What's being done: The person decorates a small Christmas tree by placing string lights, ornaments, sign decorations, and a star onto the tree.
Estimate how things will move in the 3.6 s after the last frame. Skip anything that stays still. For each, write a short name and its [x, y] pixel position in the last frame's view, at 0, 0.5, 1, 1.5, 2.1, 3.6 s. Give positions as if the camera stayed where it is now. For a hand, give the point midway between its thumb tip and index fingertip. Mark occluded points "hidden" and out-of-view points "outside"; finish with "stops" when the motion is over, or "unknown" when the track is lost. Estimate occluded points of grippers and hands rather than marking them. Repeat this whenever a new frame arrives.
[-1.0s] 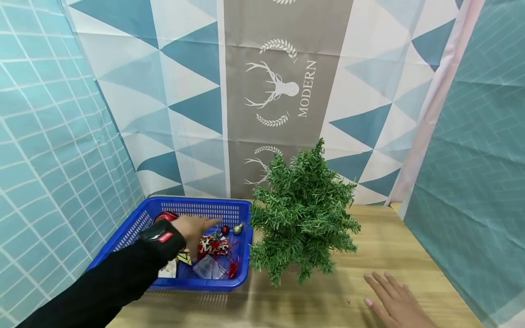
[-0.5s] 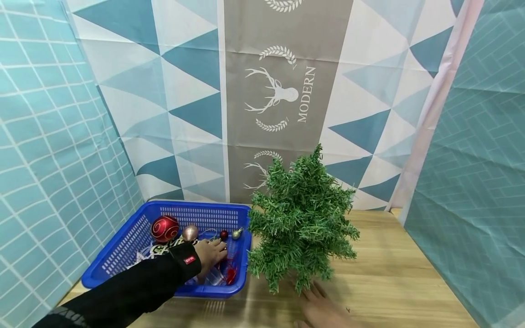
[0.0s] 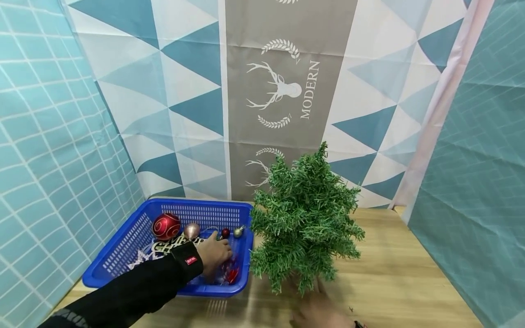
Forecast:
red string lights with battery box: [225, 272] [222, 254] [201, 224] [214, 309] outside outside
left hand: [214, 272] [210, 256] [190, 231] [202, 295] outside outside
right hand: [291, 292] [282, 304] [285, 299] [280, 309] outside [303, 310]

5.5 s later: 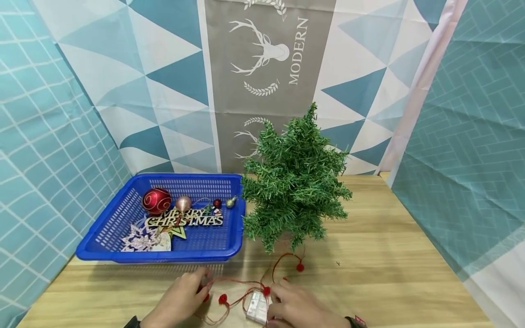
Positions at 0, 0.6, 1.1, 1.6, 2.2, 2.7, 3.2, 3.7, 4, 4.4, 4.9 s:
red string lights with battery box: [256, 294] [271, 284] [289, 284] [302, 284] [282, 285] [295, 293] [308, 290] [261, 289] [260, 284] [268, 288] [290, 284]
left hand: [206, 287] [204, 289] [280, 282] [293, 277] [236, 321] unknown
right hand: [265, 324] [301, 250] [304, 253] [309, 256] [355, 242] [443, 195] [312, 243] [281, 296] [296, 298] [341, 317] [372, 295]

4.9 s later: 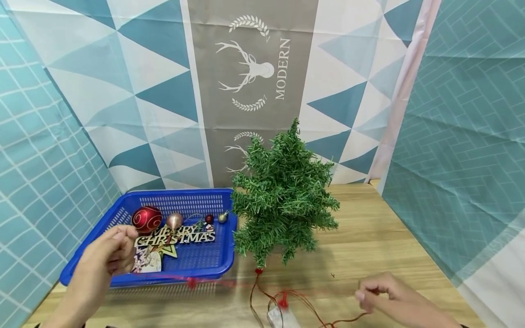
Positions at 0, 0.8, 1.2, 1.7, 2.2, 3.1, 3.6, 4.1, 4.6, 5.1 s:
red string lights with battery box: [281, 297] [317, 275] [318, 276] [325, 266] [328, 265] [323, 275] [316, 271] [335, 289] [333, 286] [322, 278]
small green Christmas tree: [283, 196] [283, 196] [283, 196] [283, 196] [283, 196] [277, 195] [273, 196] stops
left hand: [125, 238] [206, 164] [235, 168] [238, 181] [287, 244] [275, 256] [244, 259] [308, 261] [295, 244] [286, 256]
right hand: [364, 304] [379, 249] [372, 255] [380, 223] [370, 209] [361, 205] [345, 218] [341, 225] [342, 226] [326, 215]

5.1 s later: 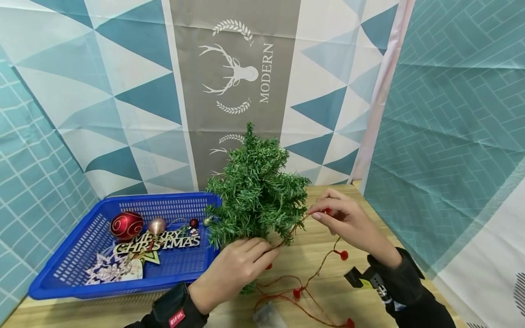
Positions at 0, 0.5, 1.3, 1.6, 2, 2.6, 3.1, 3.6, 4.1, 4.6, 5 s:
red string lights with battery box: [305, 278] [297, 277] [292, 266] [301, 269] [302, 267] [296, 264] [297, 256] [313, 259] [305, 257] [308, 262] [300, 250]
left hand: [270, 258] [250, 263] [233, 249] [266, 262] [276, 230] [251, 237] [244, 239] [302, 233] [289, 233] [256, 242] [240, 246]
right hand: [309, 216] [300, 218] [309, 236] [309, 238] [311, 230] [323, 238] [306, 210] [301, 223] [307, 246] [310, 241] [300, 218]

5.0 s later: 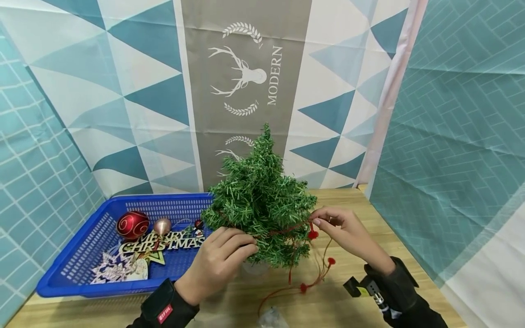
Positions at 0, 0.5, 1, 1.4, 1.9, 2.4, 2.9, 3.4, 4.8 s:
red string lights with battery box: [308, 255] [310, 252] [312, 256] [314, 260] [309, 269] [314, 270] [302, 250] [317, 255] [321, 257]
small green Christmas tree: [260, 203] [261, 202] [260, 203] [259, 203] [254, 204] [253, 207] [254, 207] [253, 203] [249, 212]
left hand: [248, 250] [238, 248] [278, 263] [288, 244] [270, 253] [249, 259] [246, 260] [274, 258] [250, 238]
right hand: [308, 222] [310, 220] [302, 234] [303, 235] [318, 262] [319, 250] [295, 212] [297, 213] [332, 258]

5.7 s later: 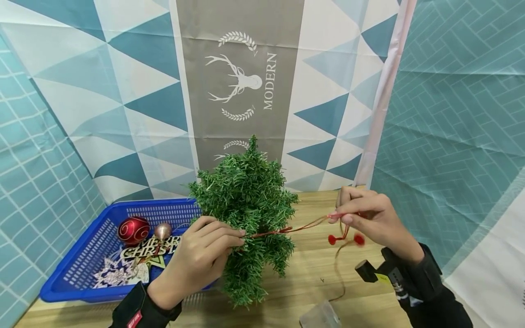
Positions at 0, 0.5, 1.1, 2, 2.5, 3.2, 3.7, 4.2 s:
red string lights with battery box: [328, 240] [322, 231] [325, 237] [330, 244] [319, 229] [309, 241] [303, 254] [305, 259]
left hand: [232, 244] [230, 245] [231, 246] [283, 225] [259, 243] [237, 248] [224, 238] [279, 233]
right hand: [335, 219] [320, 180] [316, 208] [322, 226] [306, 196] [305, 227] [300, 239] [299, 242]

